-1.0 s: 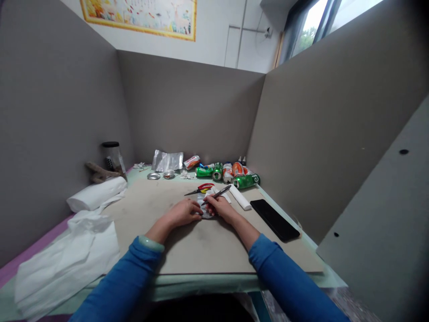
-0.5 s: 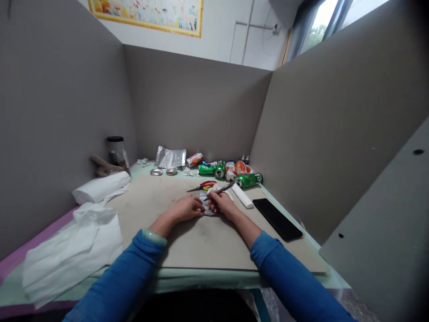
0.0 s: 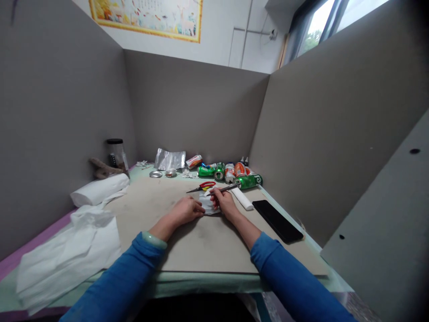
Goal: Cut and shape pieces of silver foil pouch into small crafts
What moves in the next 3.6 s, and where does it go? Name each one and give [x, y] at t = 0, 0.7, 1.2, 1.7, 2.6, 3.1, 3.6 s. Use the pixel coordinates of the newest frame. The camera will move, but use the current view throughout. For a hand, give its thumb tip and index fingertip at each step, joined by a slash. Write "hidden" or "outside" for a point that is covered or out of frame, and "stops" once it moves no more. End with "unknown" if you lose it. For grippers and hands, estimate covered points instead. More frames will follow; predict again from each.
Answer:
dark pen: [222, 190] [223, 191] [222, 191] [223, 191] [219, 194] [231, 189] [235, 187]
right hand: [214, 188]/[210, 192] [210, 194]/[210, 198] [210, 193]/[211, 199] [211, 192]/[212, 197] [210, 197]/[211, 203] [220, 187]/[219, 191] [225, 183]/[223, 186]

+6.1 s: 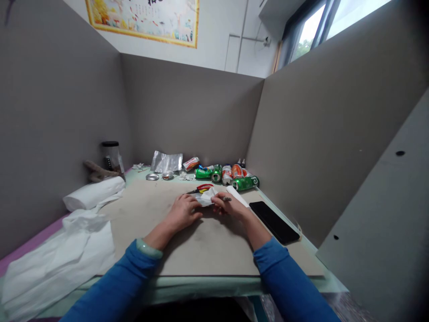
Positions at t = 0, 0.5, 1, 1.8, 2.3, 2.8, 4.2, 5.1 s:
dark pen: [223, 199] [219, 210] [214, 213] [215, 212] [228, 201] [220, 205] [218, 194] [215, 197]
small silver foil piece: [204, 199] [204, 197] [203, 195] [204, 194] [204, 205] [203, 210] stops
left hand: [201, 214]/[204, 208] [201, 204]/[203, 204] unknown

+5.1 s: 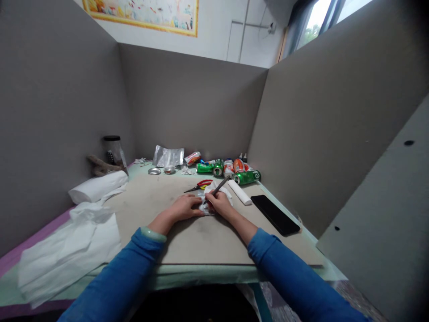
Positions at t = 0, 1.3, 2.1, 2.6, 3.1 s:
dark pen: [217, 191] hidden [211, 200] [219, 188] [218, 190]

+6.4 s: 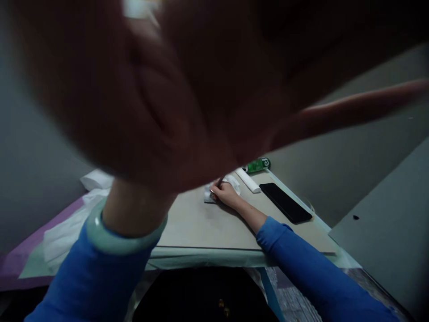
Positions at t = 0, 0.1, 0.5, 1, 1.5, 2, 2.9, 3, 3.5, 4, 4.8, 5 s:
dark pen: [218, 184] [221, 180] stops

